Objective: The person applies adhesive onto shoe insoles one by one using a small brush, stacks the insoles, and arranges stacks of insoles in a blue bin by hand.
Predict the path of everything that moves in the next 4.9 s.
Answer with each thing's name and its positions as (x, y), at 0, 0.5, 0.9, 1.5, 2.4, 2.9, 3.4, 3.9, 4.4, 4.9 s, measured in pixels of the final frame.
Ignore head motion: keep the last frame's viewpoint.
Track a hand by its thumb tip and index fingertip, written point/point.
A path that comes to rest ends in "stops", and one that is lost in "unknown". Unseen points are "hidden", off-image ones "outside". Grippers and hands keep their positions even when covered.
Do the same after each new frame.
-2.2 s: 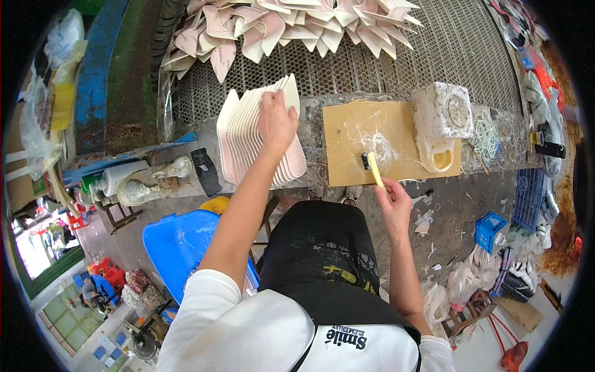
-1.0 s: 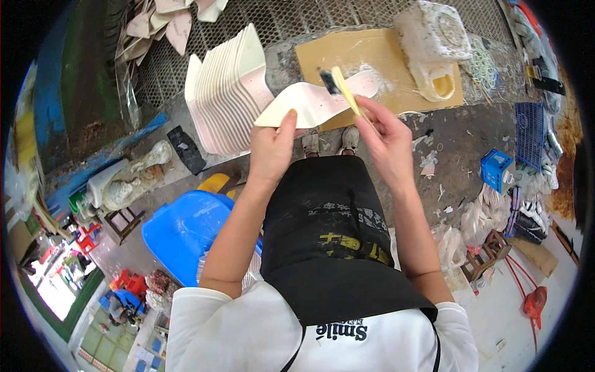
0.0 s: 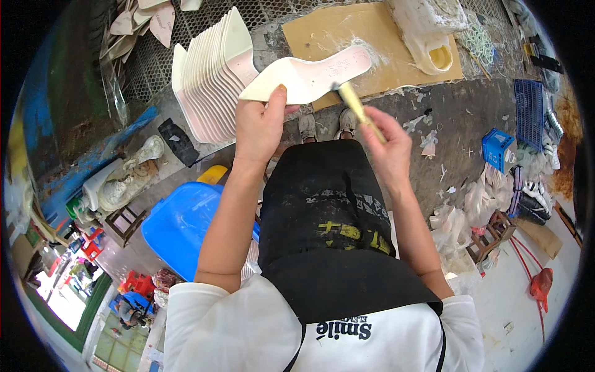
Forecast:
small yellow-handled brush: (354, 104) (372, 61) (349, 72) (439, 82) (391, 72) (342, 48) (361, 60) (350, 104) (379, 84) (347, 67)
pink and cream insole: (307, 78) (301, 82) (299, 81) (307, 79) (305, 56) (292, 67) (292, 69) (307, 80) (310, 80) (301, 93)
left hand: (281, 86)/(289, 78) (266, 88)/(272, 80) (262, 90)/(267, 79) (275, 93)/(265, 59) (260, 58)/(262, 43) (268, 70)/(270, 52) (252, 76)/(256, 59) (272, 111)/(268, 97) (270, 121)/(265, 107) (263, 113)/(261, 98)
right hand: (362, 127)/(366, 111) (379, 83)/(380, 68) (364, 89)/(364, 73) (438, 103)/(444, 90) (411, 98)/(409, 84) (366, 66)/(365, 47) (376, 78)/(376, 67) (363, 125)/(365, 107) (382, 107)/(386, 94) (369, 80)/(366, 67)

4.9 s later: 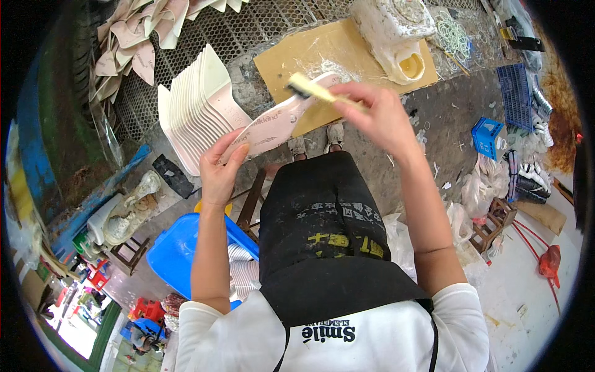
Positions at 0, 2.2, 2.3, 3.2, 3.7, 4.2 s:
small yellow-handled brush: (320, 92) (422, 86) (372, 84) (342, 91) (323, 131) (320, 88)
pink and cream insole: (220, 91) (237, 103) (277, 100) (280, 106) (281, 105) (276, 108)
left hand: (245, 147)/(243, 131) (184, 107)/(181, 83) (243, 110)/(240, 91) (263, 122)/(267, 110) (255, 117)/(264, 109) (250, 121)/(257, 111)
right hand: (342, 102)/(338, 89) (411, 112)/(408, 104) (382, 111)/(379, 96) (349, 116)/(351, 98) (341, 145)/(341, 128) (333, 102)/(333, 87)

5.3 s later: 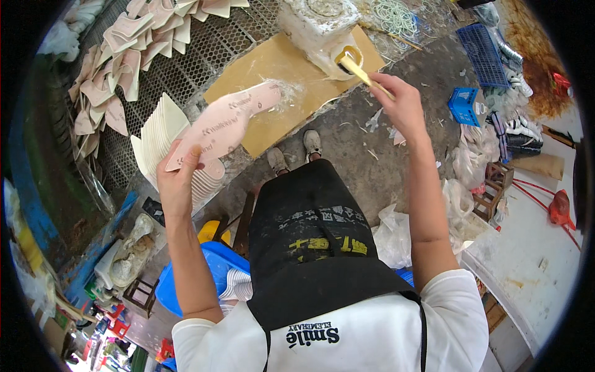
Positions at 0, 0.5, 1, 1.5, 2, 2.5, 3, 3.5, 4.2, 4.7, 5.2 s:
small yellow-handled brush: (361, 74) (267, 99) (270, 104) (302, 95) (288, 121) (289, 120) (292, 89) (277, 130) (293, 113) (301, 109) (362, 68)
pink and cream insole: (226, 121) (221, 133) (219, 140) (220, 133) (235, 139) (235, 137) (233, 150) (234, 137) hidden hidden hidden
pink and cream insole: (178, 126) (178, 126) (178, 126) (178, 126) (178, 126) (178, 126) (178, 126) (178, 126) (178, 126) (194, 141) (194, 142)
left hand: (202, 151)/(201, 141) (199, 143)/(198, 129) (196, 156)/(193, 139) (192, 153)/(189, 139) (213, 171)/(212, 161) (213, 178)/(212, 168) (209, 177)/(206, 167) (213, 176)/(215, 168) (165, 11)/outside (188, 117)/(175, 112) (177, 108)/(161, 103)
right hand: (372, 89)/(372, 77) (288, 111)/(281, 95) (288, 114)/(283, 102) (312, 115)/(311, 100) (298, 140)/(297, 126) (304, 130)/(302, 116) (301, 106)/(298, 95) (293, 142)/(291, 127) (309, 128)/(308, 114) (322, 123)/(322, 111) (376, 85)/(376, 76)

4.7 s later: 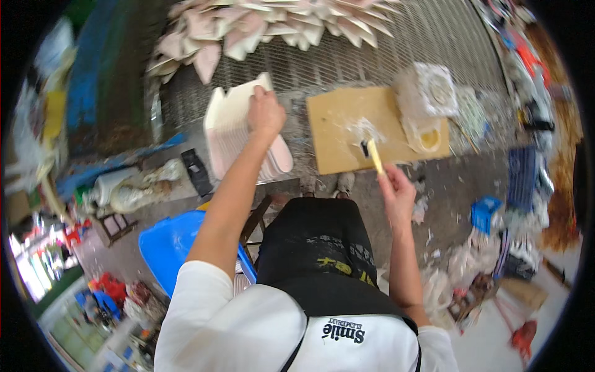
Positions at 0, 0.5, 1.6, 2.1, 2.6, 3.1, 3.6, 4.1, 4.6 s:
small yellow-handled brush: (375, 156) (434, 150) (327, 133) (362, 138) (365, 171) (375, 138) (345, 163) (433, 152) (441, 158)
pink and cream insole: (273, 128) (270, 129) (323, 147) (321, 150) (323, 147) (321, 149) (318, 148) (332, 148) (315, 132)
left hand: (276, 105)/(267, 93) (270, 90)/(260, 77) (300, 153)/(300, 135) (302, 156)/(300, 137) (296, 151)/(297, 133) (289, 151)/(293, 134) (291, 149)/(291, 128) (297, 145)/(296, 136) (280, 130)/(283, 119)
right hand: (385, 176)/(389, 167) (437, 168)/(440, 161) (333, 157)/(336, 139) (366, 157)/(370, 142) (362, 189)/(367, 177) (378, 155)/(382, 144) (354, 181)/(357, 167) (434, 168)/(438, 159) (429, 174)/(430, 165)

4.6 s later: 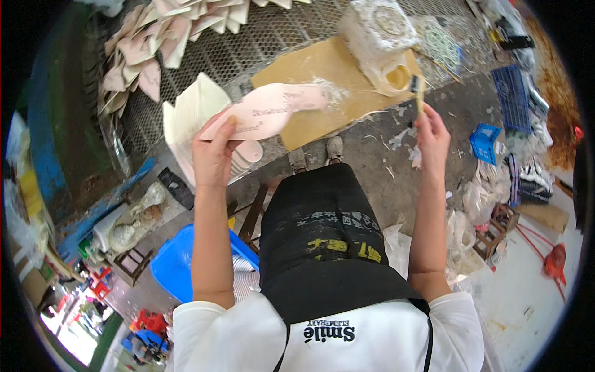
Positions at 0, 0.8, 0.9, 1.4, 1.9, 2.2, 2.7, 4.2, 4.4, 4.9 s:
small yellow-handled brush: (419, 97) (306, 101) (326, 101) (345, 104) (331, 120) (347, 113) (301, 109) (366, 111) (345, 114) (236, 91)
pink and cream insole: (266, 109) (263, 126) (262, 126) (265, 123) (276, 127) (278, 126) (271, 133) outside hidden hidden
left hand: (227, 120)/(230, 107) (237, 133)/(239, 119) (235, 134)/(236, 120) (232, 135)/(233, 122) (249, 158)/(246, 145) (248, 164)/(245, 150) (240, 157)/(239, 143) outside outside (250, 222)/(248, 215)
right hand: (411, 117)/(410, 107) (325, 119)/(321, 102) (340, 113)/(337, 99) (352, 125)/(354, 112) (336, 144)/(338, 129) (347, 134)/(350, 122) (323, 118)/(318, 104) (375, 135)/(377, 122) (356, 134)/(355, 125) (261, 97)/(261, 93)

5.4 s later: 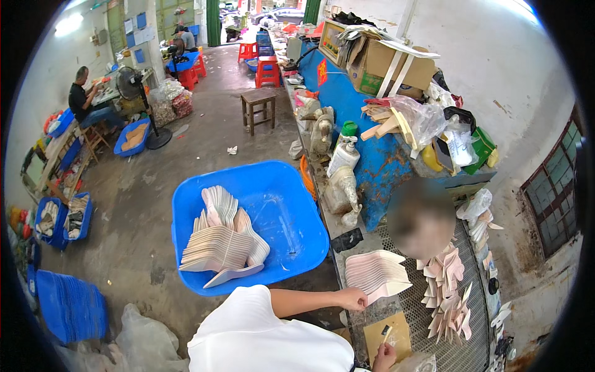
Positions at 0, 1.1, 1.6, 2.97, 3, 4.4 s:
small yellow-handled brush: (386, 335) (372, 360) (360, 364) outside outside (390, 339)
pink and cream insole: (385, 291) (385, 291) (385, 291) (374, 297) (374, 299) (385, 324)
left hand: (361, 311)/(362, 307) (485, 269)/(500, 248) (495, 248)/(504, 233) (392, 294)/(400, 286) (391, 295)/(398, 287) (390, 312)/(390, 312)
right hand: (381, 344)/(383, 343) (361, 367)/(363, 369) (352, 369)/(352, 370) outside outside (380, 344)/(385, 344)

